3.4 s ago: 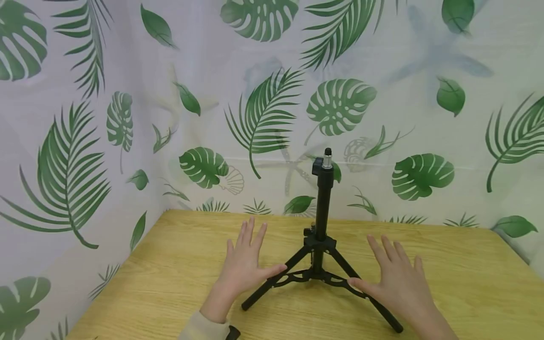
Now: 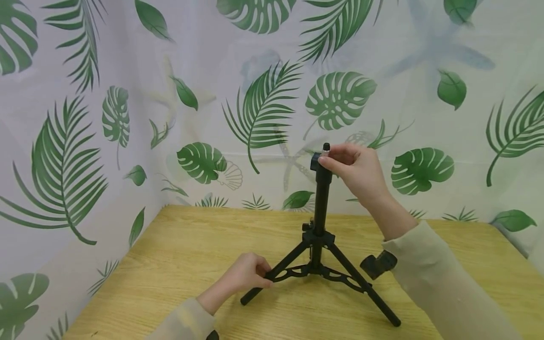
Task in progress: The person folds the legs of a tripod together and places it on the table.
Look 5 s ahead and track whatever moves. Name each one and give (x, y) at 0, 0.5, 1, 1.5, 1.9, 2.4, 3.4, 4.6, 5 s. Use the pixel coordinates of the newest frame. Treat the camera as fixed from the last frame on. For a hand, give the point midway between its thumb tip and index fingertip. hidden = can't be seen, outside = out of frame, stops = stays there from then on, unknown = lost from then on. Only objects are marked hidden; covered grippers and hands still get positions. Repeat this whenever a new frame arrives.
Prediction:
black tripod: (318, 238) (317, 237) (314, 236) (313, 233) (311, 232) (311, 232) (312, 227) stops
left hand: (282, 270) (280, 270) (280, 270) (281, 268) (281, 267) (282, 268) (291, 258) (300, 253) (303, 251)
right hand: (326, 158) (323, 162) (322, 168) (319, 173) stops

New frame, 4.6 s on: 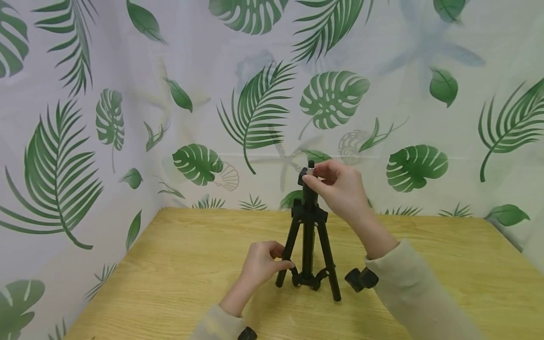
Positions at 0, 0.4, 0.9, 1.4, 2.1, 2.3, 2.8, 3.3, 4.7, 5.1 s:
right hand: (313, 175) (313, 175) (313, 175) (312, 174) (326, 187) (329, 203) (334, 225) (330, 234) (324, 247) (322, 244)

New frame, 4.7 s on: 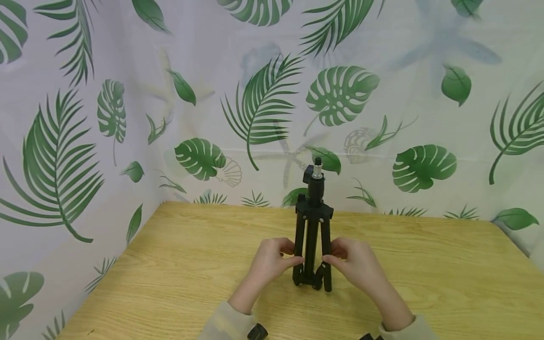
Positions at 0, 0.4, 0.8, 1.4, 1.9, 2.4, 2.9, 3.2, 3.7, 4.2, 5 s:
right hand: (328, 247) (326, 244) (323, 244) (323, 244) (334, 236) (334, 234) (329, 236) (327, 239) (329, 241) (331, 243) (330, 247)

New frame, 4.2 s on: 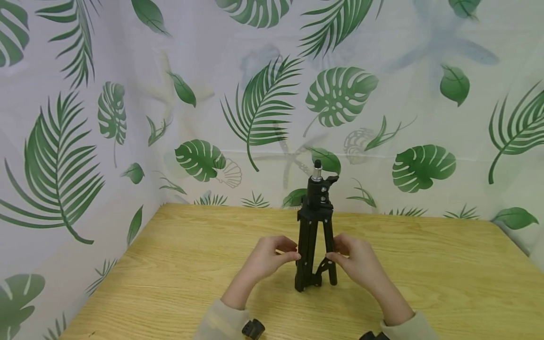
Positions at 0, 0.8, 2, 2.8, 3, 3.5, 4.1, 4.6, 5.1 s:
right hand: (331, 243) (331, 247) (327, 245) (324, 244) (324, 244) (322, 243) (322, 243) (321, 247) (323, 258)

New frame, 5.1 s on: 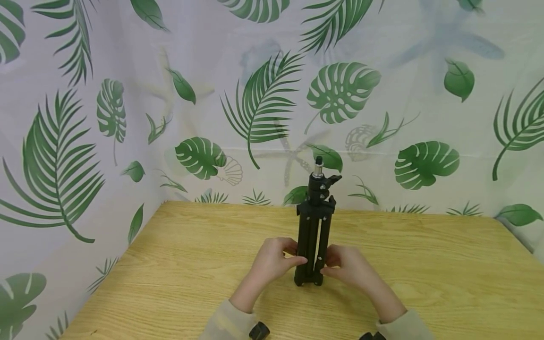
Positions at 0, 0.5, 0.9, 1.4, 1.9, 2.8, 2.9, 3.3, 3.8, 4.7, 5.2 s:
black tripod: (314, 224) (313, 223) (314, 224) (314, 224) (313, 223) (314, 224) (314, 224) (315, 223) (311, 225) (307, 243) (308, 256)
left hand: (311, 248) (311, 249) (311, 249) (311, 249) (311, 248) (309, 183) (313, 176) (324, 164) (320, 164) (263, 209) (257, 239)
right hand: (325, 256) (324, 256) (323, 257) (322, 260) (322, 260) (323, 266) (323, 266) (323, 269) (324, 269) (364, 256) (369, 253)

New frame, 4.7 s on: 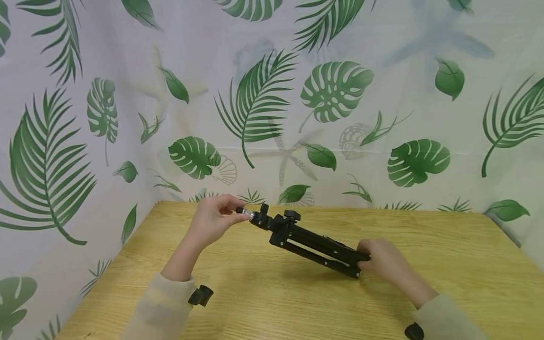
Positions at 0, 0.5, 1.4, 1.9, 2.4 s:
black tripod: (302, 242) (303, 254) (303, 265) stops
left hand: (258, 208) (252, 238) (252, 254) stops

